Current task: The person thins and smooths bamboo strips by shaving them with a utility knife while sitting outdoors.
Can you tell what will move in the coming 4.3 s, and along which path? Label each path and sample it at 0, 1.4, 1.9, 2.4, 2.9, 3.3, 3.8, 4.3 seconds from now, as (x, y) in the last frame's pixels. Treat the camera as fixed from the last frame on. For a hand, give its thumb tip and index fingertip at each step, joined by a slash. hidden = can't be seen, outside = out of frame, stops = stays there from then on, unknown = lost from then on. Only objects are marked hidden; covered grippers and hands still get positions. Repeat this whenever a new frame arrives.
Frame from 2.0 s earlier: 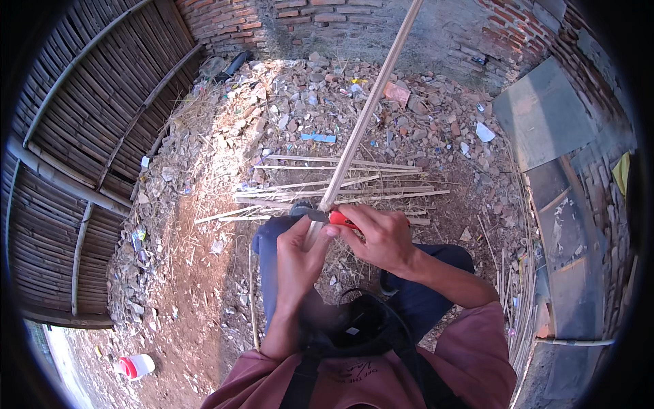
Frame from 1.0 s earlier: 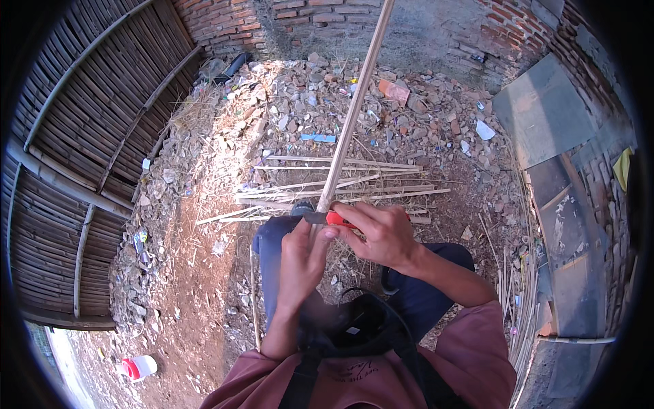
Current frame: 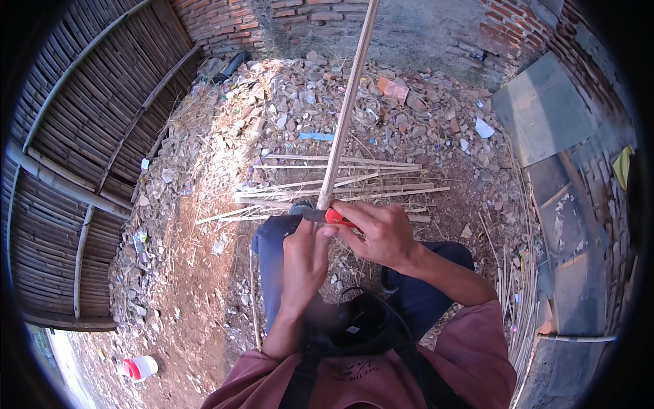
left hand: (330, 223)/(330, 223) (344, 237)/(337, 223) (343, 234)/(337, 229) (340, 232)/(336, 232) (339, 225)/(335, 222) (341, 236)/(338, 218) (343, 232)/(341, 239) (343, 227)/(334, 237)

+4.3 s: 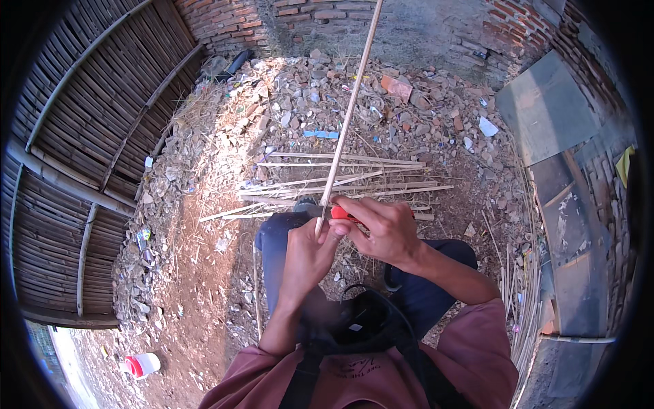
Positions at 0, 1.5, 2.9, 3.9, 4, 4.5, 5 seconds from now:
long bamboo strip: (341, 138) (348, 138) (358, 138) (361, 144) (363, 147) (360, 155) (360, 155)
red utility knife: (337, 213) (338, 208) (341, 206) (370, 170) (385, 147) (394, 126) (414, 76)
left hand: (345, 224)/(336, 234) (338, 221)/(325, 215) (344, 220)/(332, 219) (334, 236)/(320, 242) (332, 243)/(320, 249) (321, 258)/(308, 267) (302, 287)/(290, 294)
right hand: (336, 227)/(337, 198) (339, 218)/(337, 193) (339, 216)/(344, 195) (356, 189)/(359, 172) (376, 160)/(381, 144) (388, 133)/(392, 124) (410, 79)/(411, 76)

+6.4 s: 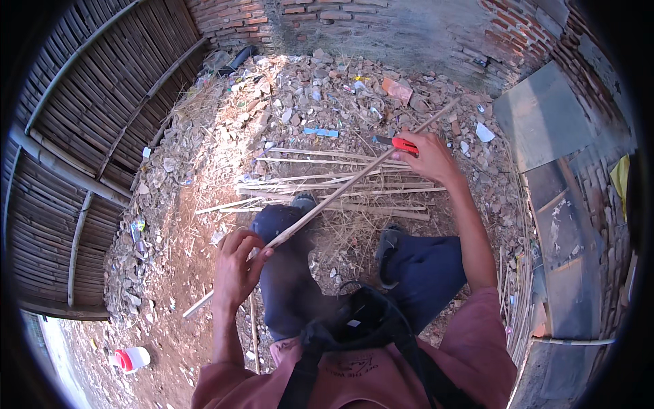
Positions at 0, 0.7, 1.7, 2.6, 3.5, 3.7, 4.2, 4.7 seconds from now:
long bamboo strip: (339, 192) (352, 180) (357, 188) (346, 131) (333, 136) stops
red utility knife: (398, 143) (426, 127) (425, 135) (336, 217) (333, 209) stops
left hand: (268, 251)/(259, 246) (252, 266)/(241, 250) (303, 244)/(298, 223) (341, 242)/(321, 216) (333, 220)/(322, 213) (333, 221)/(321, 212) (331, 222)/(325, 213) (333, 216)/(325, 212)
right hand: (396, 155)/(398, 139) (417, 144)/(425, 128) (413, 153)/(423, 138) (336, 229)/(339, 210) (334, 221)/(335, 201) stops

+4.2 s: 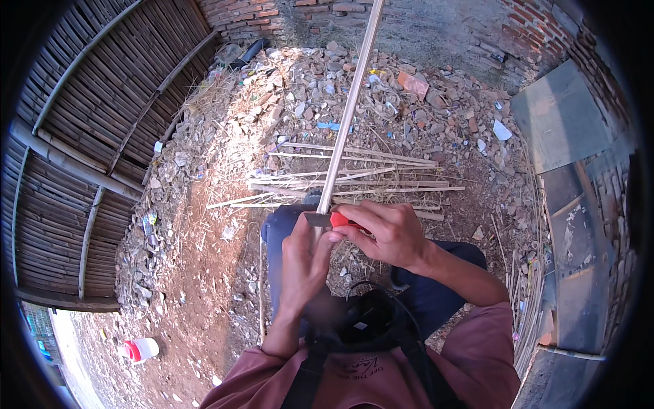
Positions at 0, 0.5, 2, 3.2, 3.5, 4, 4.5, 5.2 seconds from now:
red utility knife: (337, 220) (338, 216) (339, 216) (339, 206) (340, 214) stops
left hand: (338, 230)/(332, 219) (340, 224)/(332, 219) (337, 225)/(332, 217) (340, 216)/(332, 210) (340, 222)/(335, 209) (340, 227)/(338, 219) (340, 221)/(336, 217) (340, 222)/(334, 214)
right hand: (338, 232)/(340, 211) (338, 229)/(343, 210) (338, 229)/(343, 208) (338, 220)/(343, 195) (342, 223)/(342, 202) stops

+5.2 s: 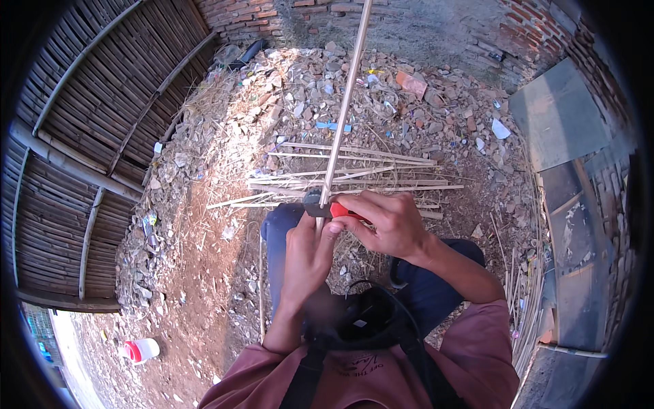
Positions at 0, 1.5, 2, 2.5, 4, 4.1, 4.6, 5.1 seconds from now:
long bamboo strip: (337, 138) (345, 136) (364, 144) (332, 142) (346, 141) (343, 141) (342, 135) (337, 134)
red utility knife: (337, 210) (343, 201) (390, 161) (339, 218) (340, 208) (342, 203) (342, 193) (404, 130)
left hand: (339, 219)/(333, 211) (340, 215)/(324, 228) (342, 232)/(322, 238) (342, 228)/(327, 224) (342, 217)/(329, 224) (341, 216)/(330, 224) (333, 210)/(321, 218) (324, 227)/(309, 239)
right hand: (338, 222)/(340, 201) (344, 206)/(348, 188) (386, 166)/(390, 156) (339, 229)/(341, 212) (340, 219)/(344, 199) (339, 216)/(345, 196) (339, 204)/(344, 187) (403, 134)/(403, 126)

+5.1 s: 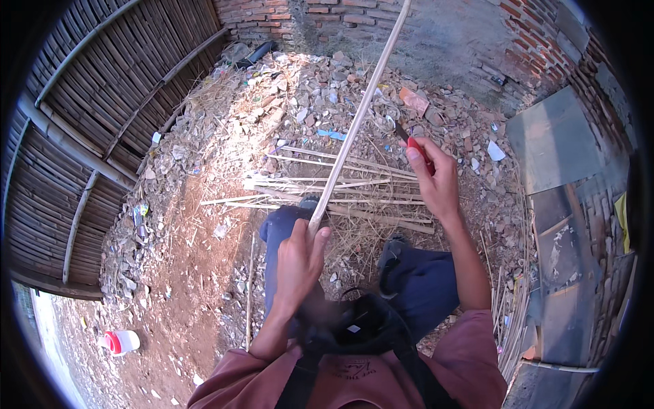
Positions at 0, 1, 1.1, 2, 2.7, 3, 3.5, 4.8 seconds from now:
long bamboo strip: (348, 141) (350, 150) (351, 150) (354, 150) (372, 153) (373, 153) (368, 152) (368, 151)
red utility knife: (413, 144) (342, 220) (343, 220) (347, 213) (373, 188) (366, 199) (355, 213) (356, 208)
left hand: (328, 230)/(312, 241) (344, 234)/(328, 232) (346, 232)/(327, 235) (349, 226)/(327, 232) (349, 239)/(329, 249) (345, 233)/(333, 246) (351, 232)/(332, 236) (342, 228)/(334, 237)
right hand: (412, 148)/(411, 140) (343, 230)/(343, 214) (343, 230)/(343, 213) (345, 224)/(350, 207) (367, 196)/(373, 178) (358, 211)/(364, 193) (350, 225)/(356, 207) (352, 217)/(359, 199)

